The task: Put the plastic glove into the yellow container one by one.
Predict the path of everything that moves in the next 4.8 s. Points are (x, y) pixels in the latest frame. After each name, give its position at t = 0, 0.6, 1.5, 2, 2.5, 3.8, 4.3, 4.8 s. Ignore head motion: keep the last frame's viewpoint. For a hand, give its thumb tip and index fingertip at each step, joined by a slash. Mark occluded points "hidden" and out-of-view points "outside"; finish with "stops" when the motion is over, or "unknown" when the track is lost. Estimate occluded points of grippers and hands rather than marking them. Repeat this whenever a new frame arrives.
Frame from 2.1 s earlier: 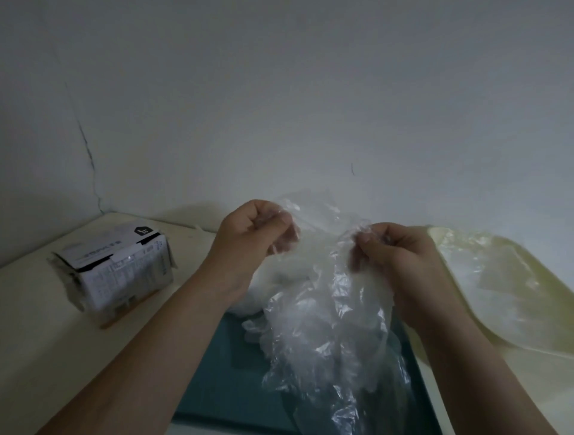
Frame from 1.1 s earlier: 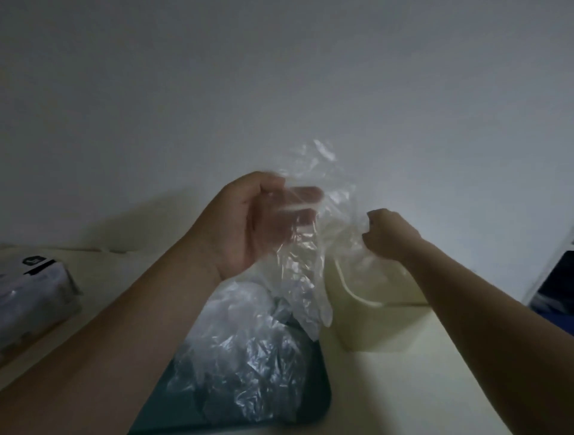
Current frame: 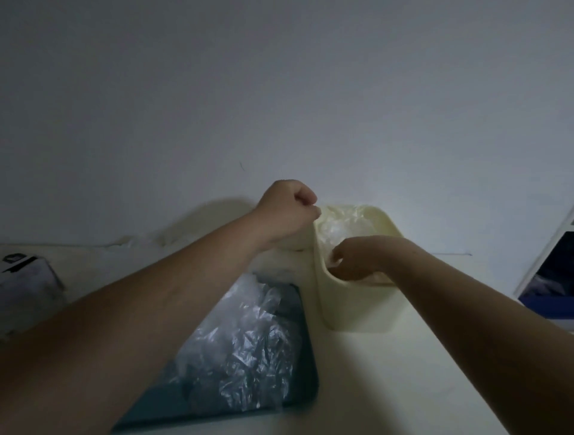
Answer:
clear plastic glove: (251, 363) (219, 368) (188, 303) (205, 320) (156, 323) (190, 236) (316, 216) (366, 215)
left hand: (318, 209)/(317, 200) (222, 336)/(226, 336) (221, 308)/(233, 301) (205, 311)/(208, 315) (194, 263)/(211, 273) (174, 238)/(186, 236) (265, 158)/(289, 162) (349, 207)/(351, 196)
right hand: (325, 268)/(332, 258) (225, 274)/(222, 277) (245, 226)/(242, 234) (227, 273)/(226, 275) (206, 284)/(201, 282) (267, 206)/(264, 209) (361, 213)/(358, 214) (369, 186)/(384, 178)

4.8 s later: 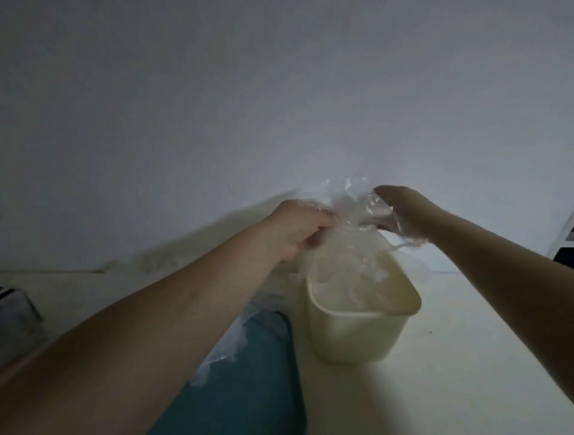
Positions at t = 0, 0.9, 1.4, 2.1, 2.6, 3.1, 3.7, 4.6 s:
clear plastic glove: (350, 242) (334, 263) hidden hidden hidden hidden hidden hidden
clear plastic glove: hidden hidden hidden (192, 263) (187, 266) (197, 304) (219, 321) (177, 291)
left hand: (336, 230)/(337, 219) (292, 241)/(288, 226) (195, 334)/(195, 310) (167, 250)/(185, 263) (152, 258)/(157, 267) (181, 295)/(188, 296) (183, 349)/(186, 324) (149, 269)/(167, 275)
right hand: (356, 208)/(372, 199) (319, 300)/(331, 281) (209, 285)/(229, 269) (213, 257)/(219, 271) (234, 252)/(225, 264) (180, 275)/(192, 273) (207, 272)/(214, 289) (188, 266)/(197, 266)

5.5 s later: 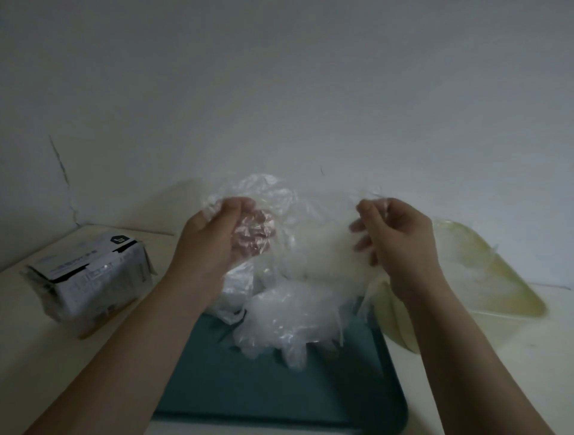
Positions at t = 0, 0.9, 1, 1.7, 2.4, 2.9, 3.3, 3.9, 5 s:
clear plastic glove: (296, 233) (474, 246) (454, 257) (434, 256) hidden hidden hidden hidden hidden
clear plastic glove: hidden hidden hidden hidden hidden (276, 273) (284, 271) (268, 259) (323, 287)
left hand: (237, 203)/(253, 208) (435, 197)/(438, 192) (431, 215)/(434, 205) (436, 210)/(429, 197) (292, 314)/(290, 309) (263, 239)/(265, 243) (270, 235)/(260, 231) (230, 220)/(239, 223) (258, 236)/(261, 232)

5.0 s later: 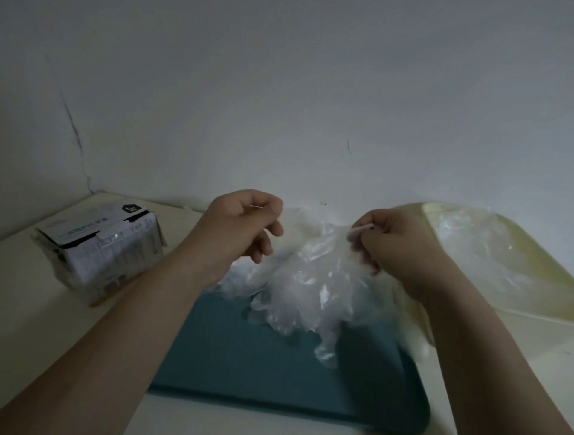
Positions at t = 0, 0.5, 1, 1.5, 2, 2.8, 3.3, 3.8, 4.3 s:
clear plastic glove: (345, 274) (346, 307) (326, 262) (332, 273) (351, 214) (525, 216) (495, 260) (461, 246) hidden
left hand: (278, 214)/(282, 209) (291, 234)/(293, 244) (305, 218)/(308, 223) (295, 233)/(305, 236) (303, 185)/(301, 182) (481, 162)/(486, 169) (477, 234)/(474, 229) (473, 227)/(480, 217) (330, 291)/(325, 264)
right hand: (366, 237)/(349, 242) (330, 260)/(337, 272) (334, 241)/(328, 247) (337, 236)/(336, 247) (411, 178)/(403, 187) (528, 204)/(527, 178) (517, 252)/(496, 223) (452, 282)/(439, 267) (439, 240)/(421, 239)

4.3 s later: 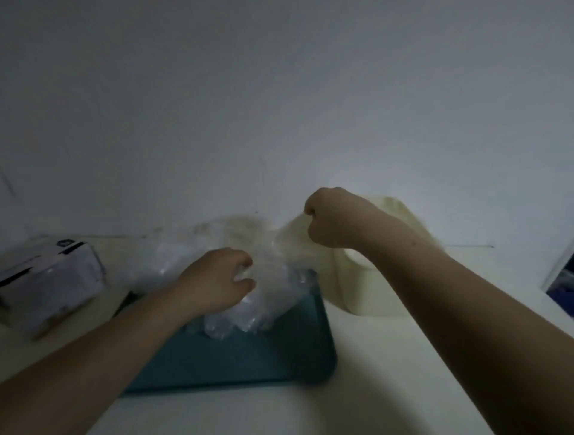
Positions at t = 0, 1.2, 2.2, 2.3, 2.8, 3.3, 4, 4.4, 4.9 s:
clear plastic glove: hidden (214, 237) (256, 249) (263, 258) (242, 254) (239, 253) (241, 254) (237, 211) (355, 218)
left hand: (253, 282)/(251, 262) (197, 197)/(195, 217) (239, 290)/(235, 281) (222, 286)/(220, 288) (195, 207)/(201, 212) (186, 197)/(225, 224) (215, 222)/(224, 220) (172, 179)/(185, 176) (320, 163)/(338, 157)
right hand: (322, 223)/(313, 225) (220, 242)/(222, 204) (252, 223)/(253, 234) (250, 234)/(250, 241) (244, 230)/(240, 234) (242, 229)/(257, 243) (261, 222)/(258, 238) (290, 187)/(287, 198) (387, 194)/(387, 197)

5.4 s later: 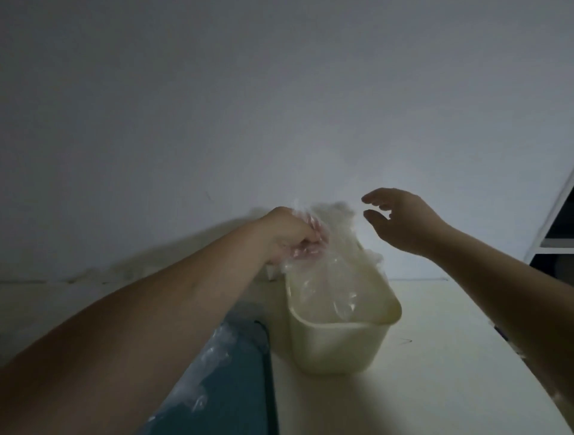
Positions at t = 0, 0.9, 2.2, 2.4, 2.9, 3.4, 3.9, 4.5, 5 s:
clear plastic glove: (334, 269) (322, 298) hidden hidden hidden hidden hidden hidden hidden
clear plastic glove: hidden hidden (154, 332) (145, 331) (151, 304) (144, 364) (124, 386) (144, 334) (204, 269)
left hand: (314, 245)/(320, 238) (218, 319)/(216, 303) (157, 288)/(144, 244) (157, 290)/(149, 266) (126, 276)/(116, 274) (89, 361)/(41, 375) (123, 333)/(123, 330) (77, 275)/(129, 270) (130, 238)/(147, 244)
right hand: (362, 214)/(361, 202) (305, 284)/(315, 285) (169, 277)/(178, 281) (153, 284)/(162, 273) (180, 277)/(183, 282) (147, 315)/(151, 321) (117, 340)/(118, 330) (159, 277)/(160, 280) (240, 229)/(241, 232)

